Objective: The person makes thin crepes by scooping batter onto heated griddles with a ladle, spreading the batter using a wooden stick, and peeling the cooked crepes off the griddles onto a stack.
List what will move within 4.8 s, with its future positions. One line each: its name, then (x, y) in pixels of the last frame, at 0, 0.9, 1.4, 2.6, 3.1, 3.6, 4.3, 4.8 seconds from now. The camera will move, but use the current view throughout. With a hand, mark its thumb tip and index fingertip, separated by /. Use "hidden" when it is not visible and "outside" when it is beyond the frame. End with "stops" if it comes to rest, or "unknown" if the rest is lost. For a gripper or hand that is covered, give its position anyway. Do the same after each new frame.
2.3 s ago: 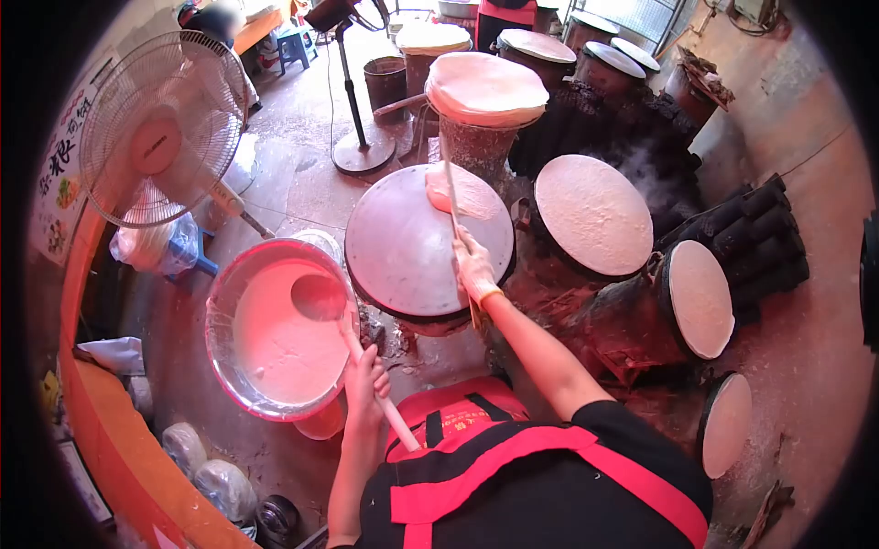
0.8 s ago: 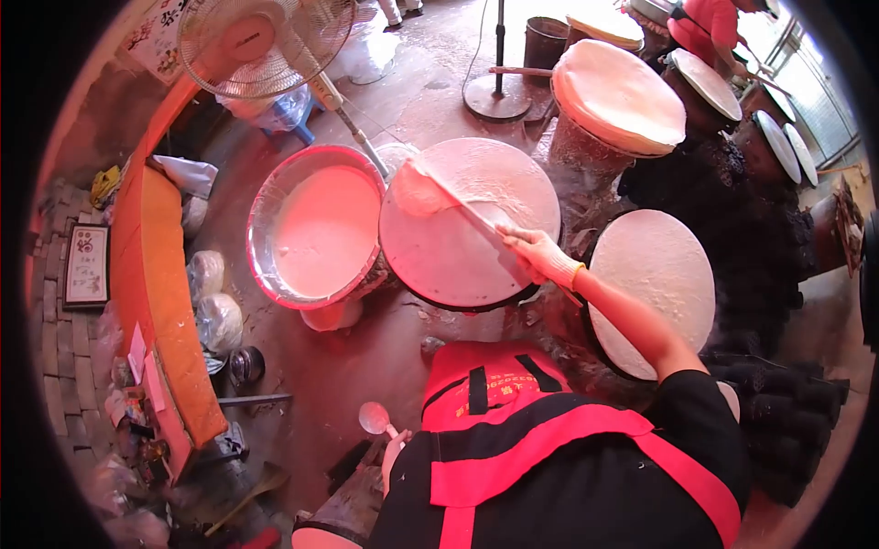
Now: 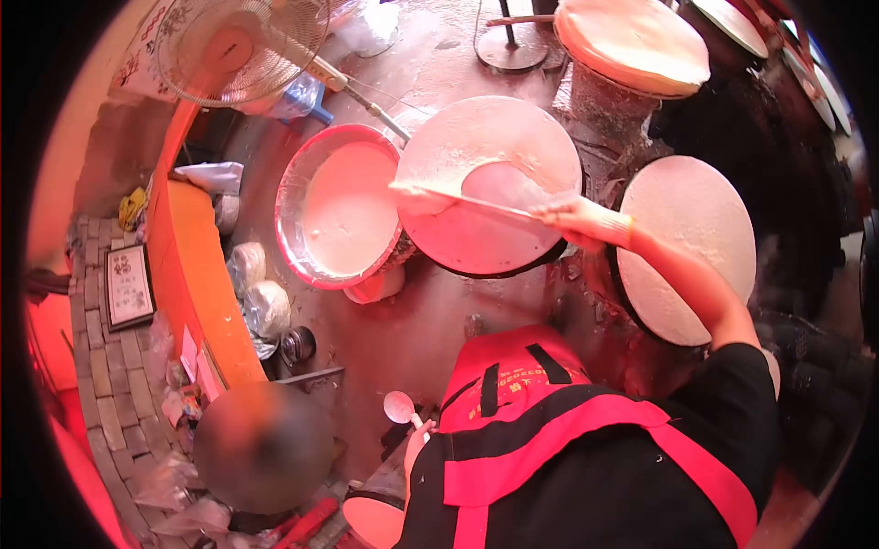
metal ladle with pale handle: (416, 421) (349, 396) (364, 428) (384, 355) (393, 340) (388, 343) (428, 250) (345, 324)
long flat wooden stick: (494, 209) (384, 210) (470, 275) (543, 231) (511, 251) (504, 233) (446, 264) (512, 286)
left hand: (432, 423)/(433, 427) (358, 393)/(360, 396) (362, 412)/(365, 414) (404, 357)/(405, 353) (397, 343)/(405, 343) (395, 344)/(396, 348) (439, 244)/(437, 248) (353, 327)/(349, 331)
right hand: (548, 223)/(536, 216) (386, 232)/(392, 222) (468, 288)/(474, 277) (570, 271)/(569, 249) (510, 276)/(521, 259) (509, 258)/(516, 242) (454, 308)/(458, 290) (502, 309)/(519, 293)

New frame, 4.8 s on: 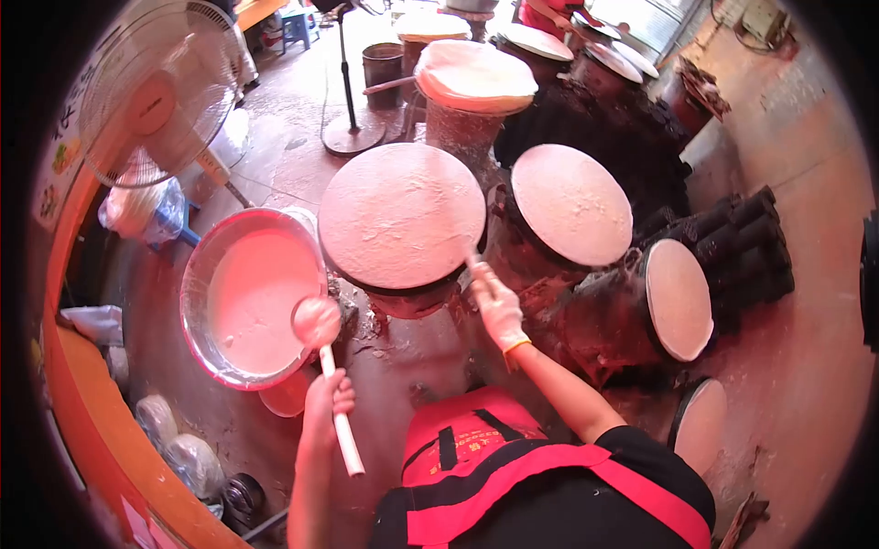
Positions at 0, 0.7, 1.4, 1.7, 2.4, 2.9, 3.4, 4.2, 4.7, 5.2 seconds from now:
metal ladle with pale handle: (330, 371) (568, 324) (645, 257) (580, 248) (326, 257) (336, 251) (374, 274) (323, 399) (231, 344) (251, 303)
long flat wooden stick: (474, 264) (668, 263) (791, 242) (700, 119) (531, 81) (554, 111) (563, 267) (480, 315) (244, 294) (252, 288)
thin round crepe: (679, 298) (679, 298) (746, 283) (672, 200) (478, 68) stops
left hand: (340, 370)/(337, 377) (558, 325)/(575, 326) (641, 256)/(651, 257) (582, 248)/(588, 250) (324, 266)/(338, 262) (330, 257)/(345, 255) (370, 271)/(385, 277) (319, 393)/(335, 394) (235, 350)/(240, 333) (252, 301)/(250, 302)
right hand: (476, 284)/(480, 269) (670, 298)/(677, 294) (769, 264)/(766, 264) (679, 140)/(673, 145) (511, 85)/(513, 87) (552, 117)/(548, 118) (554, 317)/(561, 310) (537, 383)/(516, 384) (292, 321)/(281, 301) (295, 317)/(280, 293)

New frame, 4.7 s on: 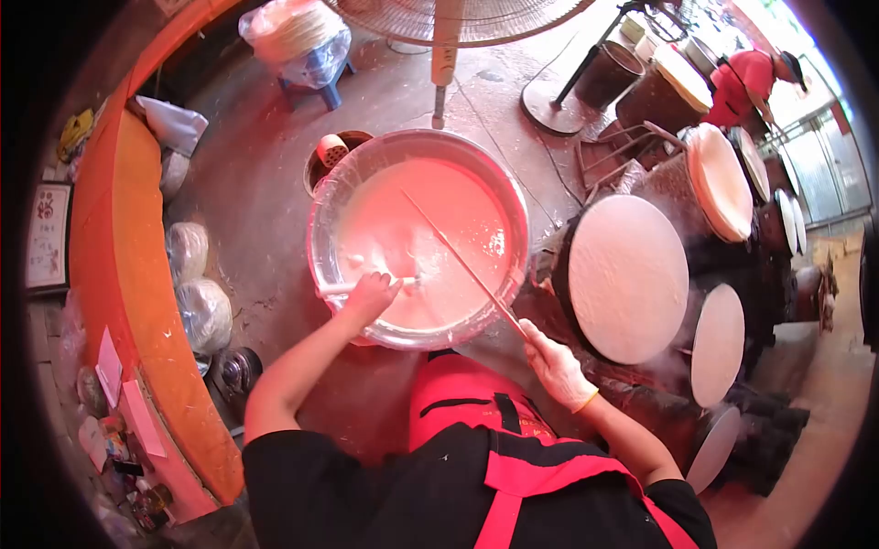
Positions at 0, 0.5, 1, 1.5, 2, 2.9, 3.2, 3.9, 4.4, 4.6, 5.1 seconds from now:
metal ladle with pale handle: (382, 284) (442, 262) (378, 217) (491, 355) (748, 485) (735, 474) (762, 457) (717, 437) (704, 460) (694, 468) (681, 477)
long flat wooden stick: (474, 274) (464, 256) (557, 213) (652, 346) (723, 498) (706, 492) (699, 501) (713, 484) (718, 484) stops
left hand: (384, 294)/(400, 278) (442, 257)/(444, 262) (369, 180)/(396, 200) (488, 353)/(494, 367) (748, 487)/(745, 485) (736, 476)/(733, 474) (755, 463)/(750, 463) (704, 454)/(701, 453) (695, 473)/(691, 474) (687, 479)/(682, 481) (674, 491)/(671, 481)
right hand: (530, 351)/(527, 320) (507, 325)/(504, 290) (614, 325)/(630, 294) (628, 438)/(653, 421) (680, 537)/(680, 525) (699, 493)/(702, 493) (693, 502)/(692, 499) (708, 489)/(708, 485) (709, 495)/(709, 489) stops

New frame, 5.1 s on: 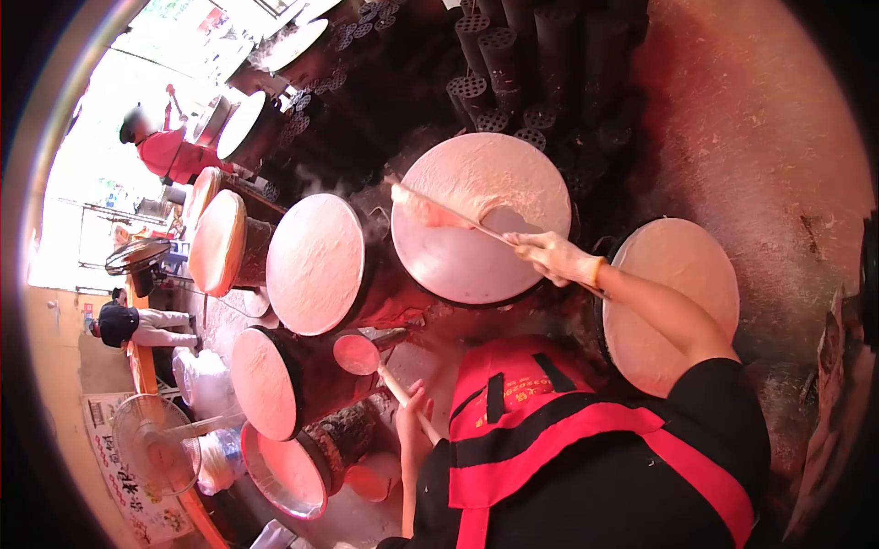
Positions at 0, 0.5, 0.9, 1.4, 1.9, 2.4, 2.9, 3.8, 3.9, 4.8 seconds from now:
metal ladle with pale handle: (393, 384) (393, 379) (368, 359) (324, 409) (337, 407) (375, 397) (418, 380) (433, 316) (444, 315) (379, 403)
long flat wooden stick: (488, 232) (521, 268) (510, 335) (390, 253) (419, 311) (454, 332) (489, 278) (539, 304) (503, 325) (468, 359)
left hand: (420, 391)/(418, 382) (419, 392)/(419, 382) (383, 384)/(388, 373) (342, 426)/(344, 415) (352, 426)/(359, 416) (393, 415)/(396, 410) (419, 391)/(428, 396) (442, 320)/(440, 328) (457, 316)/(455, 323) (377, 400)/(382, 407)
right hand: (520, 251)/(508, 240) (566, 285)/(551, 277) (545, 389)/(538, 372) (383, 264)/(395, 253) (417, 319)/(415, 312) (468, 361)/(466, 341) (508, 312)/(509, 291) (537, 342)/(548, 324) (506, 352)/(506, 335) (486, 408)/(499, 384)

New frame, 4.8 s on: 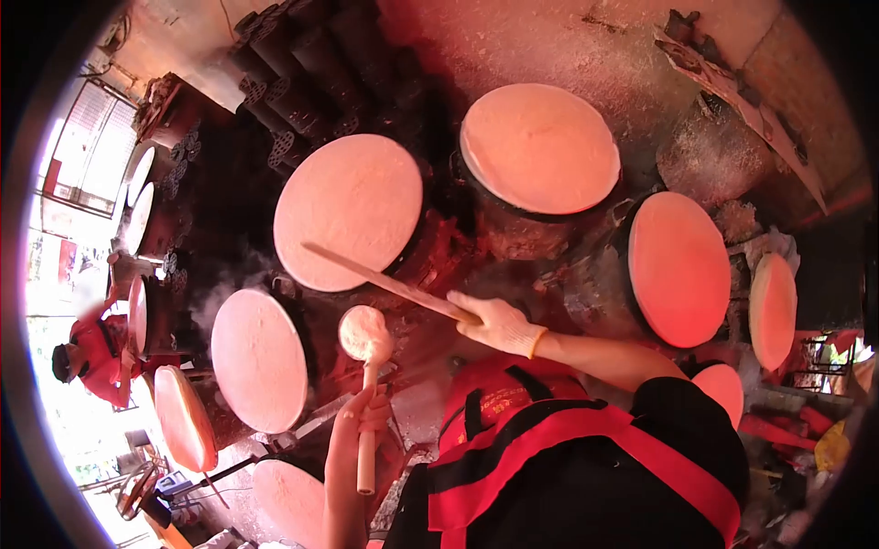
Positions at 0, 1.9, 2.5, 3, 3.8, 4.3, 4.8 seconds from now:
metal ladle with pale handle: (368, 388) (639, 170) (612, 145) (560, 84) (433, 200) (434, 228) (443, 255)
long flat wooden stick: (409, 292) (786, 341) (740, 261) (598, 190) (553, 150) (556, 147) (566, 147)
thin round crepe: (540, 147) (779, 314) stops
left hand: (364, 387)/(373, 390) (631, 186)/(634, 178) (618, 145)/(616, 152) (549, 99)/(547, 94) (444, 196)/(443, 206) (453, 225)/(452, 231) (463, 253)/(466, 255)
right hand: (461, 319)/(453, 293) (776, 325)/(771, 322) (728, 280)/(717, 284) (580, 223)/(593, 209) (560, 169)/(557, 162) (565, 162)/(559, 155) (598, 170)/(585, 164)

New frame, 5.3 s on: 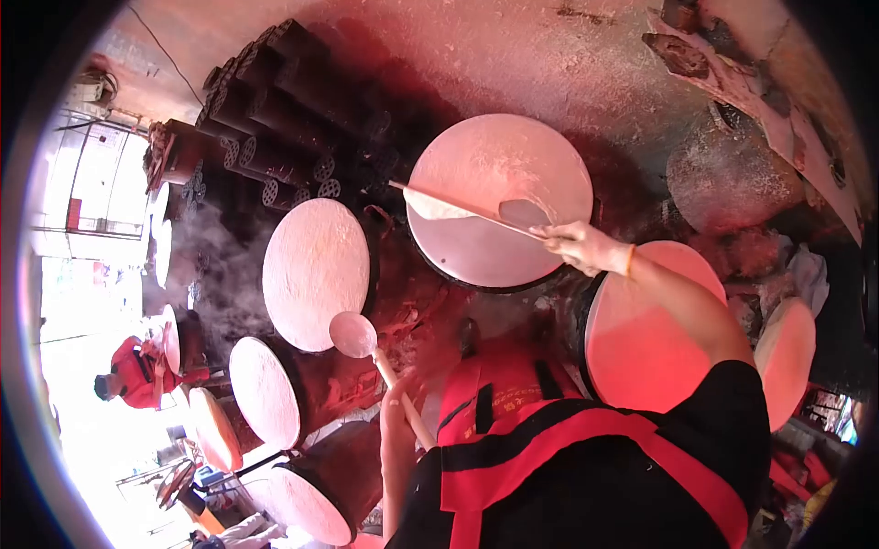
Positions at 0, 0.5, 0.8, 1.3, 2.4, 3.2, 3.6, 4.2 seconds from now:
metal ladle with pale handle: (386, 372) (386, 373) (360, 363) (315, 402) (391, 396) (436, 359) (470, 286) (405, 375)
long flat wooden stick: (494, 220) (523, 264) (491, 297) (396, 239) (504, 316) (571, 284) (545, 302) (499, 316)
left hand: (388, 395)/(409, 373) (382, 387)/(404, 373) (362, 383)/(383, 375) (323, 411)/(336, 404) (409, 403)/(410, 405) (441, 359)/(446, 361) (479, 285)/(477, 292) (408, 368)/(415, 374)
right hand: (547, 239)/(533, 227) (565, 287)/(555, 268) (519, 339)/(519, 315) (395, 253)/(399, 241) (518, 351)/(517, 328) (556, 302)/(561, 286) (542, 333)/(546, 316) (512, 364)/(524, 341)

